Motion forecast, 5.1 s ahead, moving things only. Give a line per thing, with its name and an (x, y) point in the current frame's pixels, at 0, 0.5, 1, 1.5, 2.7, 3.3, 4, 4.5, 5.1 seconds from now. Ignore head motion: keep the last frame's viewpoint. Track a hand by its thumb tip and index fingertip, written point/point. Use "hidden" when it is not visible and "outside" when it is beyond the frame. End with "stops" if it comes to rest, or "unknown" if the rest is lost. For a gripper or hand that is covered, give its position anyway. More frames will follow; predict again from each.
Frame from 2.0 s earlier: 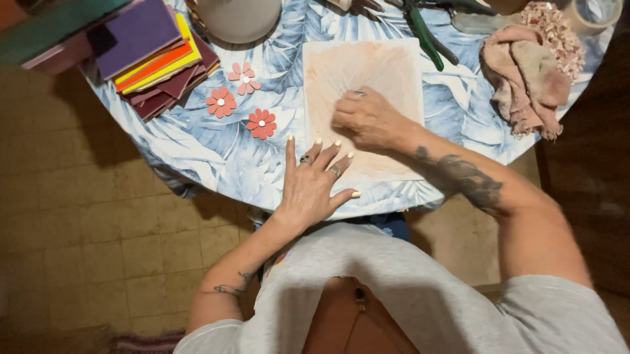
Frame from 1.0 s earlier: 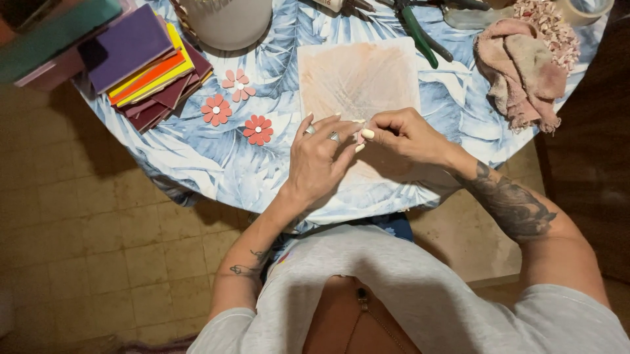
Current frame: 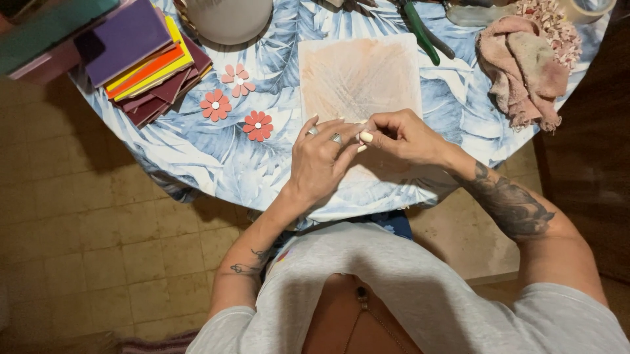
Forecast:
small pink petal-shaped tile piece: (360, 141) (356, 141) hidden hidden (370, 144) hidden hidden hidden (386, 134)
left hand: (361, 145)/(364, 126) (360, 144)/(355, 129) (344, 197)/(342, 168) (347, 204)/(342, 169) (366, 151)/(369, 138) (349, 207)/(348, 172) (350, 215)/(348, 172) (349, 217)/(347, 173) (360, 213)/(354, 169)
right hand: (364, 138)/(370, 146) (358, 140)/(361, 150) (373, 163)/(383, 160) (363, 165)/(367, 161) (375, 146)/(383, 155) (355, 159)/(365, 154) (401, 178)/(410, 173) (328, 130)/(337, 129) (390, 131)/(398, 142)

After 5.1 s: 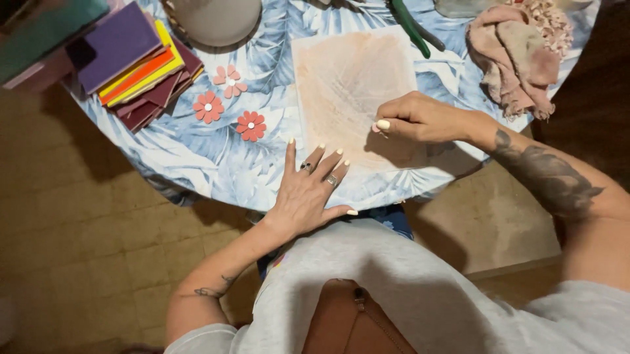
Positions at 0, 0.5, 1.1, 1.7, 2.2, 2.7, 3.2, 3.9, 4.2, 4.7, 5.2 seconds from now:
small pink petal-shaped tile piece: (376, 128) hidden hidden hidden hidden (349, 137) hidden hidden hidden hidden (359, 135)
left hand: (354, 209)/(347, 165) (358, 205)/(354, 164) (353, 210)/(350, 167) (356, 219)/(350, 165) (357, 199)/(349, 162) (345, 146)/(349, 130) (352, 186)/(348, 155) (349, 205)/(347, 160) (348, 208)/(346, 160) (351, 210)/(347, 161) (354, 147)/(358, 126)
right hand: (380, 125)/(389, 136) (389, 159)/(398, 156) (344, 144)/(351, 141) (302, 85)/(309, 85) (388, 130)/(393, 125) (354, 132)/(363, 145) (391, 147)/(398, 146) (378, 159)/(382, 155) (339, 137)/(346, 133) (409, 154)/(416, 150) (362, 131)/(365, 142)

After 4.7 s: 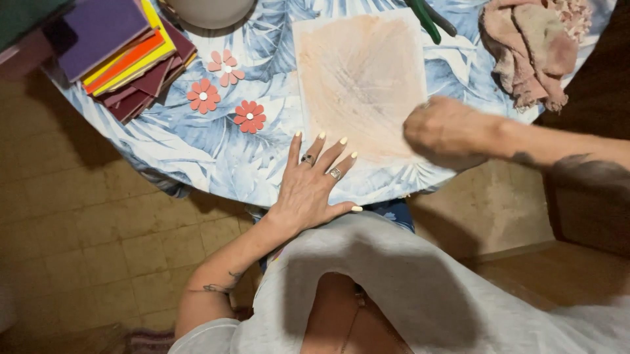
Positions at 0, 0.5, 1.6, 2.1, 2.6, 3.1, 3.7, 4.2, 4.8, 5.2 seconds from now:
small pink petal-shaped tile piece: hidden (368, 132) hidden hidden hidden (377, 129) (375, 130) (371, 126) (367, 121) (363, 117)
left hand: (358, 209)/(354, 158) (363, 144)/(368, 122) (356, 188)/(352, 148) (355, 193)/(353, 149) (363, 200)/(353, 149) (363, 150)/(362, 116) (370, 142)/(373, 120) (362, 190)/(355, 152) (362, 195)/(353, 154) (365, 140)/(355, 102)
right hand: (418, 149)/(425, 145) (371, 127)/(374, 139) (329, 76)/(333, 87) (390, 149)/(397, 146) (371, 142)/(376, 141) (380, 126)/(384, 139) (379, 122)/(381, 141) (397, 148)/(403, 150) (397, 150)/(400, 147) (368, 115)/(366, 128)

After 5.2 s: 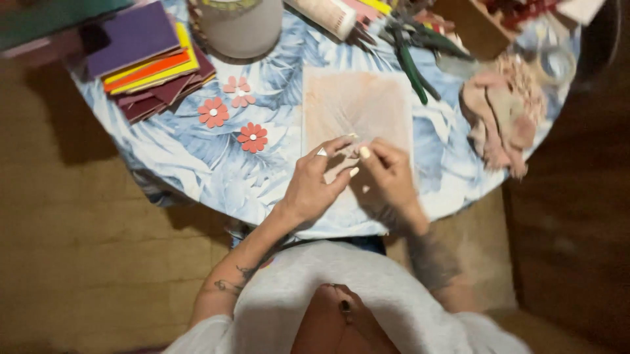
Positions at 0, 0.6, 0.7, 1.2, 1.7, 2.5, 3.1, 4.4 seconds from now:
small pink petal-shaped tile piece: (355, 152) (349, 156) (347, 157) (350, 153) (347, 157) hidden hidden (342, 165)
left hand: (354, 172)/(350, 138) (352, 162)/(357, 147) (351, 163)/(358, 147) (348, 161)/(353, 148) (342, 166)/(349, 150) (333, 223)/(336, 189) (334, 187)/(334, 153) (337, 174)/(349, 151)
right hand: (360, 151)/(357, 162) (355, 153)/(352, 162) (353, 153)/(352, 163) (359, 149)/(349, 162) (353, 152)/(345, 165) (321, 104)/(326, 109) (371, 156)/(376, 158) (346, 162)/(337, 175)

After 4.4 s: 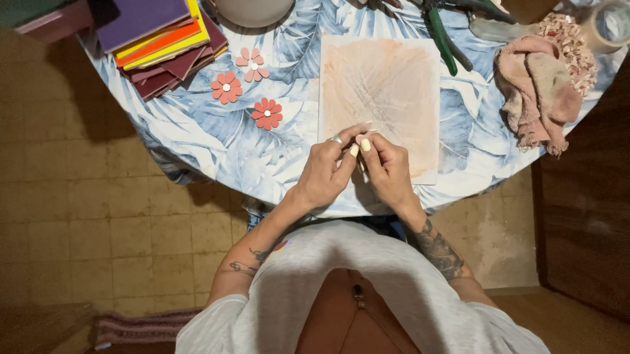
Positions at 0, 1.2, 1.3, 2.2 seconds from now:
small pink petal-shaped tile piece: (359, 141) (348, 154) (346, 154) hidden
left hand: (353, 151)/(367, 126) (339, 160)/(361, 143) (339, 160)/(357, 143) (337, 199)/(340, 169)
right hand: (363, 138)/(354, 151) (352, 157)/(341, 164) (350, 155)/(343, 163) (370, 170)/(377, 166)

